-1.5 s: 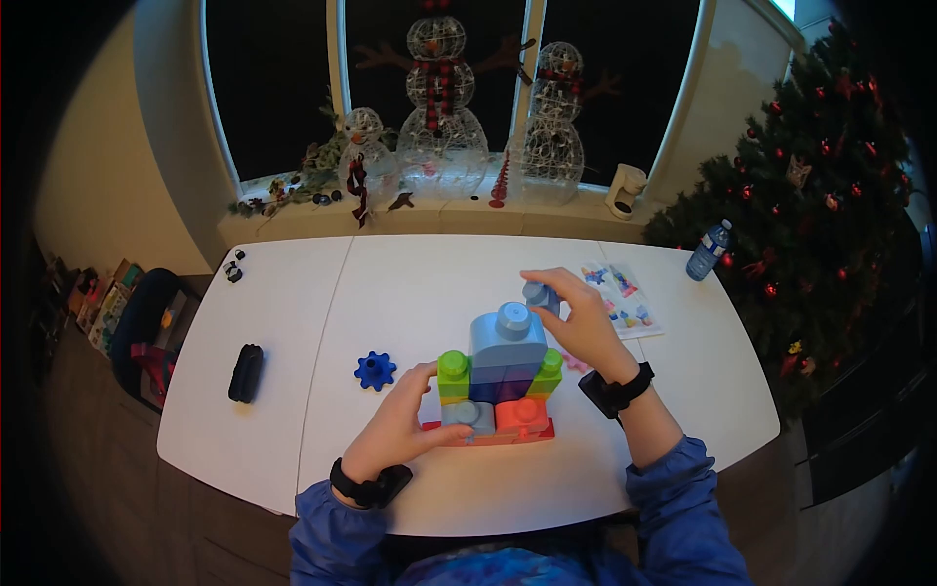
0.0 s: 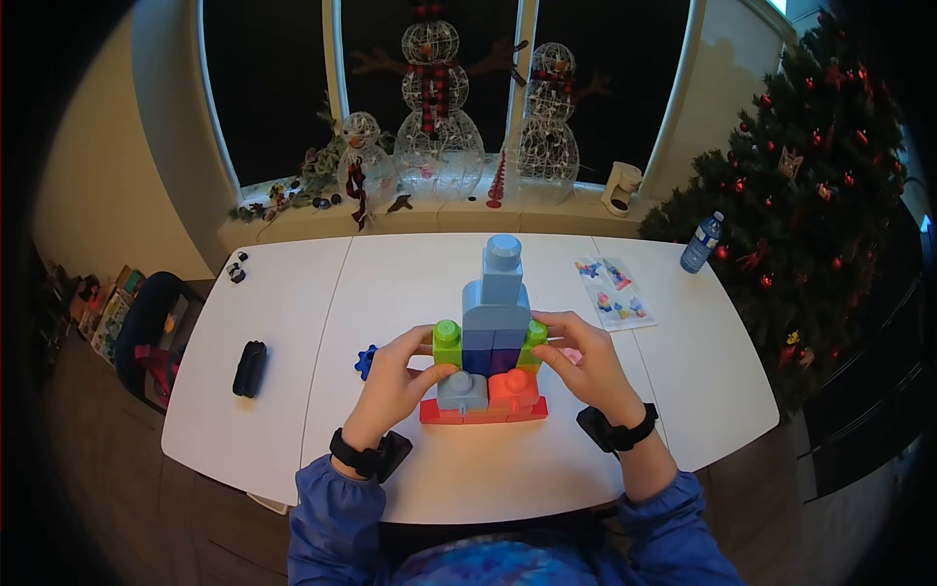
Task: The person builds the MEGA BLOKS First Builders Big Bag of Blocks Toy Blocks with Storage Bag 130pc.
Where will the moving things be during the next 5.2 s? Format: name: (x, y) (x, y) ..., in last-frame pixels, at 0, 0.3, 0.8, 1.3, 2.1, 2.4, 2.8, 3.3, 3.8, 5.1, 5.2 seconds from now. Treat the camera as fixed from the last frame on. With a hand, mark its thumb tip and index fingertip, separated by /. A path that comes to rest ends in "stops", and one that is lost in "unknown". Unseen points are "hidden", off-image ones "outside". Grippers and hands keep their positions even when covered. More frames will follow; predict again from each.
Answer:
dark blue gear piece: (366, 362) (366, 362) (379, 362) (392, 376) (466, 402) stops
pink gear piece: (571, 355) (571, 355) (571, 355) (571, 355) (571, 355) (571, 355) (571, 355) (571, 355) (572, 345) (517, 395) (515, 393)
left hand: (453, 369)/(444, 330) (455, 354)/(448, 317) (374, 367)/(366, 358) (403, 398)/(389, 364) (468, 427)/(467, 372) (462, 426)/(460, 371) (466, 417)/(441, 319) (468, 409)/(442, 317) (478, 363)/(481, 339) stops
right hand: (536, 352)/(535, 318) (533, 336)/(535, 302) (537, 338)/(538, 304) (537, 339)/(536, 305) (537, 341)/(538, 308) (537, 342)/(538, 308) (538, 341)/(538, 309) (548, 334)/(541, 303) (571, 348)/(584, 339) (517, 408)/(527, 412) (514, 404)/(528, 412)

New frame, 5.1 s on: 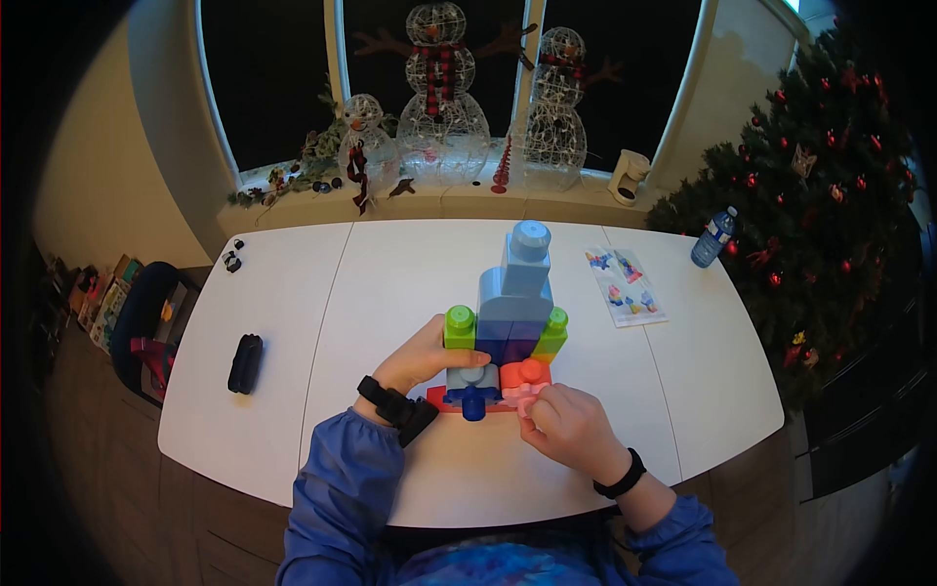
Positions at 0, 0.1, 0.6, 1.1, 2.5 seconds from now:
multicolored block tower: (505, 347) (505, 346) (505, 345) (502, 311) (500, 314)
light blue single-stud block: (529, 245) (529, 245) (528, 243) (516, 206) (518, 206)
dark blue gear piece: (473, 400) (473, 400) (474, 399) (473, 360) (471, 366)
pink gear piece: (529, 398) (527, 397) (530, 399) (526, 361) (525, 365)
left hand: (486, 359)/(495, 333) (488, 358)/(496, 333) (474, 426)/(440, 310) (478, 385)/(448, 280) (130, 464)/(116, 441)
right hand: (528, 412)/(540, 418) (525, 408)/(540, 418) (528, 418)/(556, 317) (520, 379)/(542, 291) (826, 404)/(826, 384)

